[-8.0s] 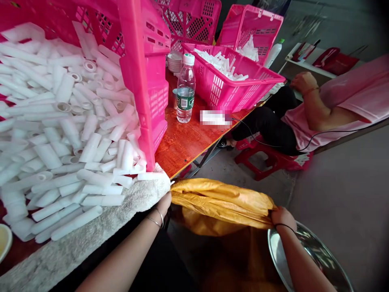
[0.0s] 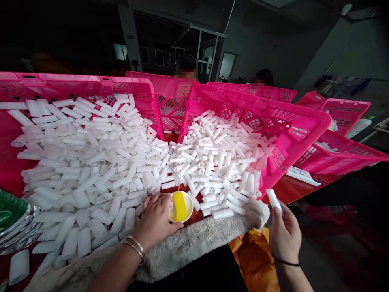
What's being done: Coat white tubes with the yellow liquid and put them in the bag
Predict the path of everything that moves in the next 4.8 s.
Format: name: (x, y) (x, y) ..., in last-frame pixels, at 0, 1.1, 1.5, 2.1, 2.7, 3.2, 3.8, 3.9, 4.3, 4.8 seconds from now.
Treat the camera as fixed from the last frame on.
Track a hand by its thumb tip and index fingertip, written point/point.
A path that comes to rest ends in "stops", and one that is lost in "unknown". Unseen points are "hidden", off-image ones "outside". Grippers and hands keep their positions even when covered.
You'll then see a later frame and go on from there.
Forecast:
small white bowl with yellow sponge: (181, 207) (181, 220) stops
white plastic tube: (274, 200) (189, 208) (188, 211) (189, 213) (190, 213) (190, 211) (190, 215) (190, 216) (193, 212) (190, 218)
translucent white tube cap: hidden (169, 216) (170, 216) (170, 216) (170, 216) (170, 216) (159, 234) (159, 237) (151, 226) (156, 225)
left hand: (178, 223)/(174, 202) (175, 246)/(177, 207) (176, 245)/(177, 210) (177, 244)/(177, 212) (177, 244)/(177, 211) (177, 244)/(176, 213) (171, 244)/(167, 237) (171, 248)/(167, 240) (156, 230)/(160, 223) (161, 228)/(162, 214)
right hand: (274, 206)/(273, 202) (198, 215)/(191, 201) (197, 216)/(190, 208) (195, 219)/(191, 206) (196, 217)/(191, 209) (198, 216)/(191, 210) (198, 223)/(195, 212) (197, 223)/(194, 213) (200, 210)/(197, 210) (198, 206)/(197, 217)

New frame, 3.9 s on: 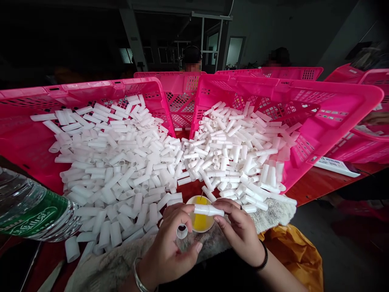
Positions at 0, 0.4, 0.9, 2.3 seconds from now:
white plastic tube: (209, 210) (212, 206) (210, 212) (210, 223)
translucent white tube cap: (182, 230) (173, 221) (177, 219) (193, 226)
left hand: (193, 241)/(190, 234) (178, 224)/(181, 217) (182, 222)/(181, 208) (187, 232)/(194, 213)
right hand: (217, 218)/(214, 208) (219, 205)/(216, 204) (218, 200)/(216, 211) (217, 226)/(205, 217)

